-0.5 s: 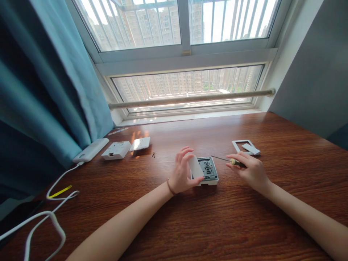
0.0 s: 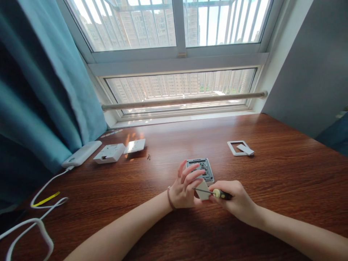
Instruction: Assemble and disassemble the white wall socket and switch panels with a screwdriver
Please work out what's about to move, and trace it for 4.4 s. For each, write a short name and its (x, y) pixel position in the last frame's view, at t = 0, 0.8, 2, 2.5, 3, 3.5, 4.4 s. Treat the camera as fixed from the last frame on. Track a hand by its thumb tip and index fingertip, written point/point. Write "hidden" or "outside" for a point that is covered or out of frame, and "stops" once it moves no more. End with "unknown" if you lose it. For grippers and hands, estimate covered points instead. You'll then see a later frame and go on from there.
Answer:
yellow and grey screwdriver: (217, 194) (251, 147) (248, 143) (203, 144) (204, 149) stops
white switch rocker cover: (202, 191) (240, 149) stops
left hand: (211, 204)/(205, 178) (208, 191)/(202, 159) (198, 190)/(198, 159) (200, 190)/(198, 160) unknown
right hand: (212, 197)/(208, 195) (244, 148)/(244, 151) (253, 136)/(253, 136) (201, 131)/(205, 131) (201, 142)/(205, 140) (201, 143)/(206, 139) (202, 141)/(207, 138)

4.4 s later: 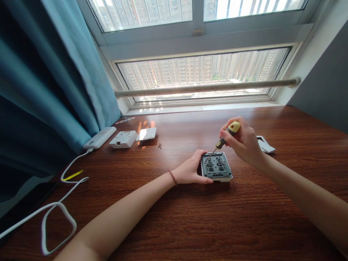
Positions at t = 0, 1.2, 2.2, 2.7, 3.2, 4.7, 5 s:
right hand: (220, 132)/(226, 129) (221, 139)/(218, 125) (220, 133)/(219, 121) (221, 133)/(222, 119) (222, 131)/(222, 119) (224, 128)/(221, 116) (223, 128)/(221, 119)

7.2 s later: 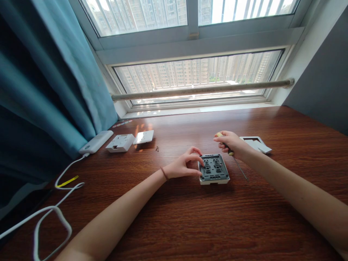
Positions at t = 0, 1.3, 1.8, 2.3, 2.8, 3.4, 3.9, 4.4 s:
yellow and grey screwdriver: (231, 152) (217, 140) (216, 142) (212, 145) (215, 147) (213, 144) (213, 141) (210, 143)
left hand: (202, 176)/(204, 168) (202, 161)/(203, 157) stops
right hand: (213, 140)/(217, 137) (220, 125)/(222, 130) (217, 128)/(221, 131) (213, 138)/(214, 128) (213, 139)/(218, 131) (215, 137)/(219, 133) (217, 137)/(211, 128) (214, 137)/(210, 123)

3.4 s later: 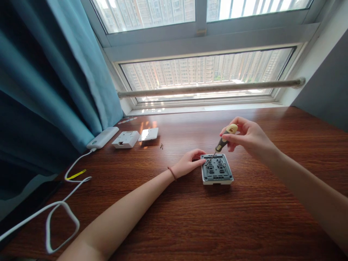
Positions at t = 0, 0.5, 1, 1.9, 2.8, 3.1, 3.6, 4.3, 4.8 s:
right hand: (224, 136)/(227, 132) (226, 136)/(218, 127) (223, 136)/(218, 122) (228, 137)/(222, 128) (222, 133)/(226, 129) (227, 132)/(219, 125) (223, 131)/(231, 128) (226, 131)/(235, 140) (224, 135)/(222, 132)

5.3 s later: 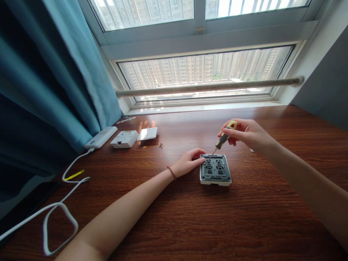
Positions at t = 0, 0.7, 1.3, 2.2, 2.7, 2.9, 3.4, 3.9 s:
yellow and grey screwdriver: (221, 141) (222, 140) (223, 140) (222, 140) (225, 139) (247, 141) (254, 166) (246, 174)
left hand: (206, 160)/(208, 156) (207, 160)/(208, 156) (207, 160)/(208, 156) (207, 160)/(208, 156) (205, 161)/(207, 157) (203, 166)/(205, 167) (206, 169)/(207, 168) (206, 166)/(205, 169)
right hand: (223, 131)/(222, 134) (221, 128)/(222, 133) (222, 128)/(224, 134) (224, 130)/(224, 133) (227, 127)/(228, 131) (243, 126)/(245, 132) (247, 147)/(249, 154) (238, 154)/(240, 162)

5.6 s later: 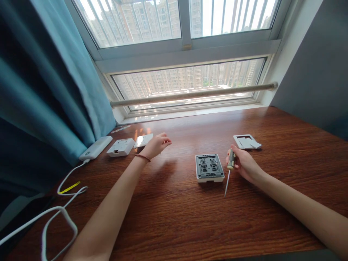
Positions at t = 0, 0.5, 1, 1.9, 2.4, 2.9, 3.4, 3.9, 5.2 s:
yellow and grey screwdriver: (231, 163) (238, 145) (240, 144) (228, 129) (225, 137) (227, 140) (228, 140) (229, 145) (228, 139)
left hand: (171, 143)/(171, 146) (209, 163)/(209, 153) (209, 166)/(208, 155) (212, 176)/(216, 162) stops
right hand: (230, 146)/(229, 155) (236, 145)/(239, 143) (238, 144)/(243, 140) (228, 137)/(233, 108) (226, 142)/(228, 116) (225, 142)/(227, 124) (230, 136)/(228, 125) (236, 146)/(224, 133) (235, 133)/(227, 122)

